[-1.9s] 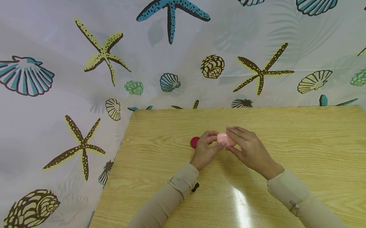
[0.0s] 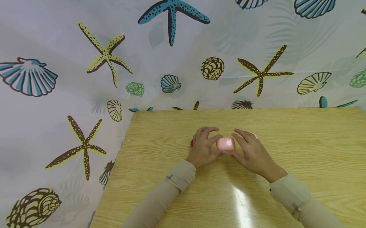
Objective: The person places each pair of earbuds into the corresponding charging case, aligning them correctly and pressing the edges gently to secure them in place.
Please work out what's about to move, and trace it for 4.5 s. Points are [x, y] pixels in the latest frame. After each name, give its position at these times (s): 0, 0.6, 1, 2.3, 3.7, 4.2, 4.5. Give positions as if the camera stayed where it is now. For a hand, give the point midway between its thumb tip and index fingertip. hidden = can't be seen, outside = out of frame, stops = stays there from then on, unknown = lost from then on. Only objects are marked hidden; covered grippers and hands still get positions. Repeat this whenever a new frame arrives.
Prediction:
left hand: [223, 144] [219, 136] [216, 138] [216, 141] [226, 148] stops
right hand: [230, 143] [238, 146] [239, 147] [240, 149] [249, 135] [247, 139] [247, 139]

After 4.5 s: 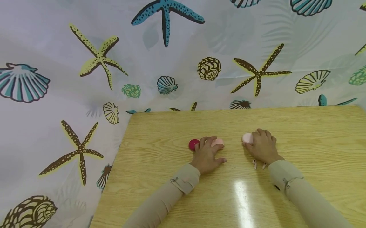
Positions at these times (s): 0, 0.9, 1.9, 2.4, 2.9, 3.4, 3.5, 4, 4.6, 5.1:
pale pink round earbud case: [248, 139] [247, 140] [238, 140] [232, 146] [233, 148] [232, 148] [232, 148] [229, 148] stops
left hand: [224, 151] [224, 151] [229, 146] stops
right hand: [246, 139] [245, 139] [235, 139] [231, 144] [233, 147] [231, 147] [231, 147] [231, 145] [228, 145] [228, 143]

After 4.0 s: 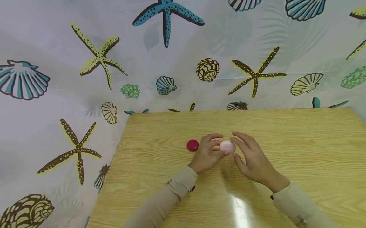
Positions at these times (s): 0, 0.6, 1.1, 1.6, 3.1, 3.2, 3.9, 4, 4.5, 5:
pale pink earbud: [252, 163] [252, 163] [252, 163] [252, 163] [252, 163] [252, 163] [251, 163] [251, 163] [250, 161] [250, 150]
right hand: [229, 144] [226, 145] [227, 143] [228, 140] [254, 150] [253, 154] [249, 161] [248, 161] [248, 159] [247, 147]

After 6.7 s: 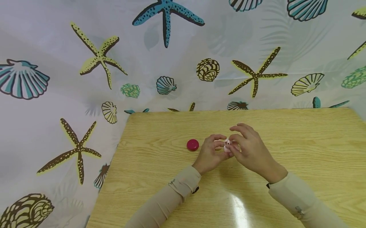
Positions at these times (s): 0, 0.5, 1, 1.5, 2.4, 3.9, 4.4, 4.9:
right hand: [228, 142] [227, 143] [226, 144] [227, 143] [227, 144] [259, 163] [258, 164] [258, 161]

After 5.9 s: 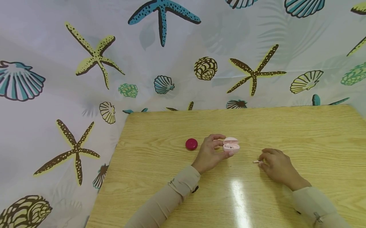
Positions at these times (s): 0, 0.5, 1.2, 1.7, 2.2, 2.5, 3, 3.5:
pale pink earbud: [257, 162] [255, 156] [249, 141] [241, 141] [235, 145] [233, 145] [231, 146] [231, 146]
right hand: [256, 161] [254, 155] [250, 140] [241, 138] [239, 141] [237, 142] [235, 144] [234, 145]

